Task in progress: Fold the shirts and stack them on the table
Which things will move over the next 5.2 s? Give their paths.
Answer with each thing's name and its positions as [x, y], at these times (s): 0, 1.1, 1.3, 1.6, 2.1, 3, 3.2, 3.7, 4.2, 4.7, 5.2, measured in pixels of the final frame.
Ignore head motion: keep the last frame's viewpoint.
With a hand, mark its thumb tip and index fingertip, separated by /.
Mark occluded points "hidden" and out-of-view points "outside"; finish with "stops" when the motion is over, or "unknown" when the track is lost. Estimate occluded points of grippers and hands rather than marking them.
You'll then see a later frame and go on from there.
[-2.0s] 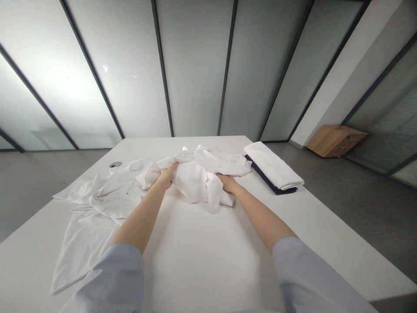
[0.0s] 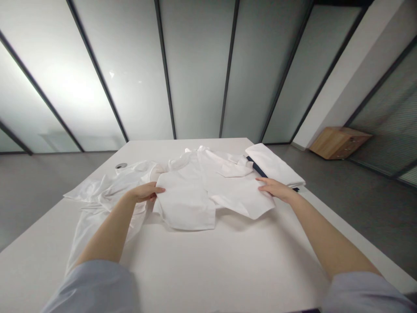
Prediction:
white button-up shirt: [208, 183] [205, 171] [205, 172] [204, 174] [204, 173] [205, 173] [205, 173] [204, 173] [203, 176] [203, 178] [205, 181]
left hand: [165, 191]/[165, 188] [193, 178]/[187, 173] [198, 180]/[196, 180] [209, 198]/[205, 186] [196, 195]/[204, 187] [203, 190]/[203, 189] [202, 187]/[201, 188] [199, 190]/[200, 191] [196, 207]/[195, 207] [189, 185]/[188, 177] [193, 193]/[189, 183]
right hand: [259, 186]/[255, 179] [219, 182]/[220, 186] [218, 183]/[217, 180] [222, 179]/[223, 184] [219, 193]/[219, 184] [228, 180]/[226, 180] [221, 186]/[217, 185] [227, 190]/[220, 185] [237, 201]/[225, 193] [232, 215]/[223, 212] [225, 191]/[227, 181]

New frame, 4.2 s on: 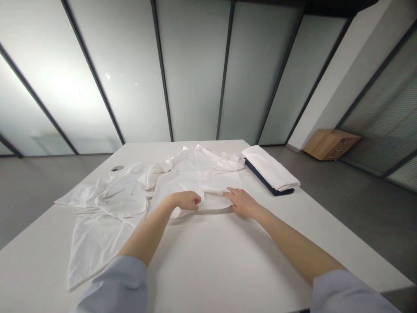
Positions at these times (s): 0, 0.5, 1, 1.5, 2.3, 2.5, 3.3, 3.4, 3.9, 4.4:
white button-up shirt: [201, 178] [201, 180] [202, 183] [202, 187] [205, 198] [206, 199] [205, 212] [205, 214] [206, 225] [206, 227]
left hand: [194, 209]/[193, 209] [186, 188]/[185, 179] [190, 195]/[187, 185] [188, 185]/[184, 180] [189, 197]/[186, 190] [190, 183]/[188, 176] [191, 185]/[184, 183] [194, 180]/[190, 175] [196, 182]/[189, 181] [190, 177]/[180, 172]
right hand: [234, 203]/[222, 195] [230, 217]/[220, 214] [223, 192]/[225, 183] [225, 191]/[227, 187] [232, 195]/[235, 193] [224, 184]/[225, 180] [219, 184]/[224, 183] [214, 181]/[216, 176] [205, 186]/[211, 187] [209, 173]/[209, 169]

